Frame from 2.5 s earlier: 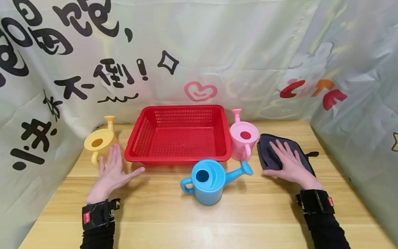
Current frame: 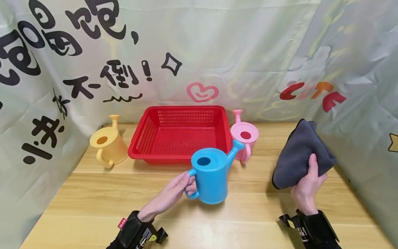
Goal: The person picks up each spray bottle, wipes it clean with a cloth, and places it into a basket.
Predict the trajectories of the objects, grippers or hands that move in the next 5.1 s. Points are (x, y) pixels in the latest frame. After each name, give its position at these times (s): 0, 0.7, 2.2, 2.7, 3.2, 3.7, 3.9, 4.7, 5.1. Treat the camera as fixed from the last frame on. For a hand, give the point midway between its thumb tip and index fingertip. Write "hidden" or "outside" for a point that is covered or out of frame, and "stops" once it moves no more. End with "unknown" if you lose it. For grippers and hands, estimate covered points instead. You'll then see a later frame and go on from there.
blue watering can: (210, 175) (219, 149) (205, 136) (196, 131) (207, 136) (207, 137) (210, 138) (207, 137) (198, 132)
dark gray cloth: (300, 154) (261, 135) (233, 134) (222, 141) (231, 133) (230, 131) (235, 129) (232, 130) (223, 140)
left hand: (192, 182) (202, 165) (205, 165) (204, 154) (207, 165) (208, 164) (210, 165) (207, 164) (204, 155)
right hand: (316, 152) (269, 140) (228, 148) (213, 166) (230, 151) (231, 145) (236, 142) (230, 148) (212, 163)

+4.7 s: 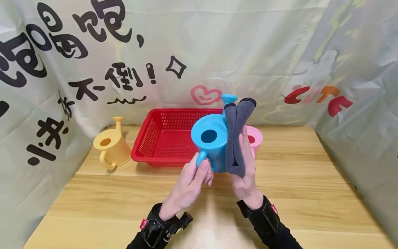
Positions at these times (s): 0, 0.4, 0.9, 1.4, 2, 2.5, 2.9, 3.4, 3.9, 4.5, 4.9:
blue watering can: (211, 141) (202, 135) (210, 140) (199, 135) (213, 142) (202, 138) (215, 144) (204, 139) (216, 144) (204, 138) (217, 144)
dark gray cloth: (237, 135) (228, 144) (236, 135) (225, 146) (237, 135) (228, 144) (240, 135) (230, 144) (242, 136) (229, 142) (245, 137)
left hand: (211, 168) (208, 160) (209, 167) (209, 155) (213, 171) (212, 162) (215, 172) (211, 166) (218, 174) (212, 165) (219, 177)
right hand: (235, 153) (217, 168) (236, 150) (215, 167) (238, 151) (218, 166) (241, 148) (219, 167) (242, 149) (220, 167) (247, 142)

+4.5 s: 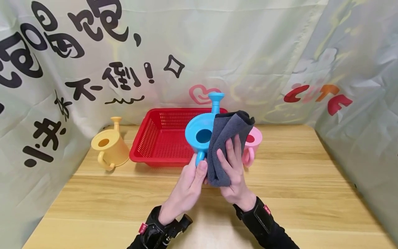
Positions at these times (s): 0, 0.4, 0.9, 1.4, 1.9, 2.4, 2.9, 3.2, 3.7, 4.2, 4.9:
blue watering can: (203, 138) (216, 144) (214, 139) (217, 142) (208, 140) (198, 136) (188, 133) (188, 133) (199, 136) (207, 137) (199, 136)
dark gray cloth: (228, 142) (244, 136) (243, 140) (244, 142) (236, 140) (225, 144) (215, 150) (214, 151) (231, 144) (240, 145) (226, 145)
left hand: (211, 166) (218, 178) (215, 175) (219, 178) (214, 172) (206, 165) (202, 159) (202, 153) (210, 169) (217, 177) (207, 166)
right hand: (219, 167) (247, 142) (240, 145) (245, 139) (236, 153) (219, 166) (217, 166) (216, 169) (234, 151) (240, 143) (221, 161)

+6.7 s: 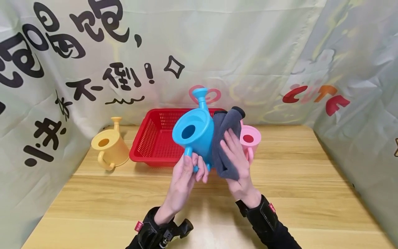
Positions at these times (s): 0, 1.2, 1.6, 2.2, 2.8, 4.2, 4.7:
blue watering can: (197, 136) (199, 137) (193, 135) (202, 138) (207, 140) (200, 137) (200, 137)
dark gray cloth: (226, 140) (226, 145) (221, 146) (232, 145) (236, 145) (230, 144) (230, 144)
left hand: (198, 165) (204, 165) (204, 163) (213, 170) (215, 173) (207, 169) (207, 169)
right hand: (225, 157) (216, 165) (218, 164) (233, 154) (236, 151) (231, 153) (230, 151)

